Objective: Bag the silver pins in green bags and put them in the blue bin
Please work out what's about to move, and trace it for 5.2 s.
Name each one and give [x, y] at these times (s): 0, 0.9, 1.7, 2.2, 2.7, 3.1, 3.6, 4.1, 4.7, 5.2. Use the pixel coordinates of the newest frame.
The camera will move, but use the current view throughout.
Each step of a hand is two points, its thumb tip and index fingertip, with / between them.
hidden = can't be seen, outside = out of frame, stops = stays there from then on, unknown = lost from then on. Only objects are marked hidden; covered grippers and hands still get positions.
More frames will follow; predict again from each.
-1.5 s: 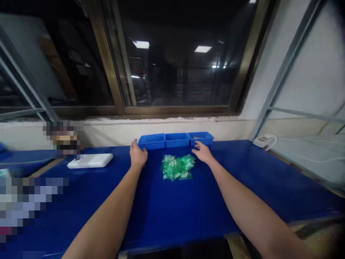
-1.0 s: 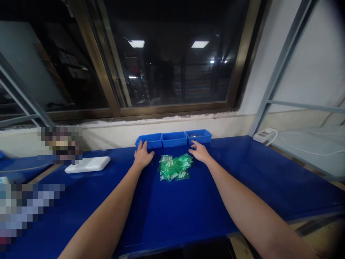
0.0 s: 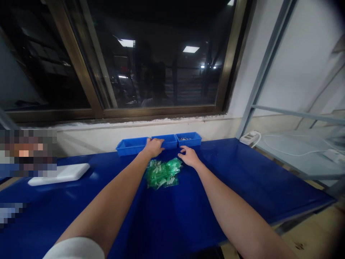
blue plastic bin: [164, 142] [173, 141] [167, 143] [171, 142] [164, 148] [161, 148] [161, 145] [157, 146] [169, 143] [167, 146]
small batch of silver pins: hidden [178, 150] [171, 151] [173, 149] [167, 155] [164, 166] [166, 175] stops
left hand: [163, 148]/[164, 142] [163, 155]/[163, 147] [161, 167]/[164, 164] [169, 168]/[167, 159] [161, 174]/[162, 163] [154, 166]/[157, 164] [145, 153]/[141, 148] [141, 150]/[140, 156] [156, 155]/[155, 152] [162, 165]/[162, 161]
right hand: [179, 155]/[180, 147] [184, 141]/[183, 143] [176, 141]/[181, 139] [177, 140]/[185, 138] [171, 151]/[177, 143] [170, 154]/[174, 144] [171, 151]/[176, 139] [170, 153]/[174, 133] [177, 149]/[177, 147] [174, 147]/[177, 144]

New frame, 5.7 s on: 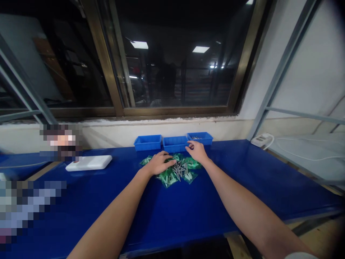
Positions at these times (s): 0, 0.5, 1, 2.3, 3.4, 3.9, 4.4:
blue plastic bin: [200, 139] [200, 139] [200, 139] [211, 142] [174, 146] stops
large heap of silver pins: [197, 137] [197, 137] [197, 137] [208, 142] [172, 148] [174, 151] [176, 150]
left hand: [175, 162]/[174, 158] [157, 150]/[152, 142] [158, 152]/[153, 143] [154, 152]/[153, 150] [160, 144]/[162, 141] [163, 144]/[164, 143] [162, 149]/[160, 146]
right hand: [187, 147]/[187, 142] [175, 153]/[175, 147] [172, 146]/[175, 141] [207, 147]/[214, 144] [186, 140]/[188, 136] [186, 144]/[185, 144] [187, 148]/[186, 141]

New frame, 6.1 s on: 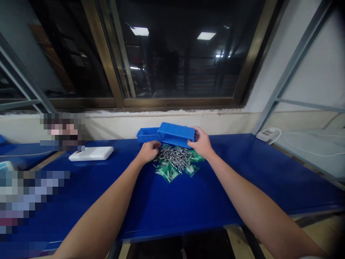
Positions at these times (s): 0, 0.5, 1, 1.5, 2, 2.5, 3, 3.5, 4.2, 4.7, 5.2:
blue plastic bin: [176, 135] [204, 132] [207, 136] [207, 135] [207, 134] [208, 132] [202, 132] stops
left hand: [155, 151]/[161, 146] [152, 145]/[155, 142] [151, 145]/[152, 140] [147, 143]/[145, 136] [149, 144]/[144, 135] [151, 144]/[145, 134] [153, 146]/[146, 135] [154, 146]/[146, 135] [167, 156]/[164, 143] [173, 167]/[171, 145] [175, 161]/[174, 149]
right hand: [188, 141]/[190, 129] [220, 126]/[217, 132] [216, 131]/[222, 130] [203, 138]/[205, 135] [199, 142]/[202, 135] [199, 142]/[209, 131] [193, 146]/[199, 131] [193, 143]/[197, 131] [184, 163]/[181, 142] [179, 166]/[176, 145] [179, 159]/[177, 150]

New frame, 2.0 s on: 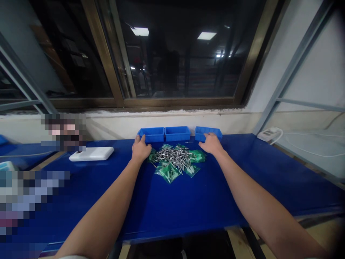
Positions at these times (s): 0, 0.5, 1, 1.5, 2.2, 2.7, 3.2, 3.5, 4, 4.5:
left hand: [149, 144]/[145, 135] [151, 144]/[145, 135] [154, 146]/[146, 135] [154, 146]/[146, 136] [167, 156]/[164, 143] [174, 168]/[172, 146] [176, 161]/[174, 150] [169, 159]/[172, 150] [174, 162]/[176, 147] [174, 153]/[176, 148]
right hand: [199, 143]/[203, 135] [200, 143]/[210, 131] [193, 146]/[200, 132] [194, 143]/[197, 131] [185, 164]/[182, 143] [180, 166]/[176, 145] [179, 159]/[177, 150] [182, 153]/[184, 149] [190, 145]/[189, 143] [190, 138]/[186, 135]

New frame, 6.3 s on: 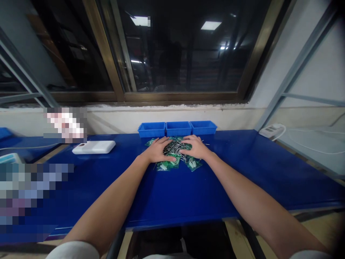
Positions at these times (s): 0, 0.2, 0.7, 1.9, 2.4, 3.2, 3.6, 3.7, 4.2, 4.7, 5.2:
small green bag: hidden hidden hidden hidden hidden hidden hidden [193, 147] [187, 141] [179, 138] [179, 133]
left hand: [174, 160]/[173, 140] [176, 155]/[175, 142] [177, 152]/[178, 146] [174, 141]/[175, 143] [175, 138]/[176, 141] [174, 143]/[176, 145] [173, 145]/[175, 147] [173, 145]/[175, 145] [181, 142]/[180, 140] [176, 139]/[177, 139] [178, 138]/[174, 127]
right hand: [180, 151]/[180, 144] [180, 149]/[179, 143] [180, 150]/[179, 149] [182, 141]/[182, 143] [184, 138]/[184, 139] [181, 142]/[181, 143] [194, 154]/[190, 142] [192, 151]/[190, 143] [185, 136]/[187, 137] [183, 140]/[184, 139] [182, 137]/[182, 133]

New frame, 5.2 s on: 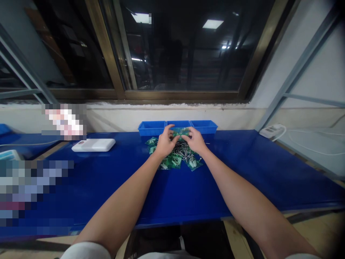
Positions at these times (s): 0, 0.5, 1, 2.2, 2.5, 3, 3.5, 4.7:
small green bag: [180, 132] [169, 130] hidden hidden hidden hidden hidden hidden
left hand: [179, 137]/[175, 126] [169, 130]/[167, 128] [164, 131]/[160, 123] [182, 140]/[181, 138] [178, 137]/[177, 135] [175, 137]/[179, 138] [177, 135]/[178, 134] [162, 130]/[154, 122]

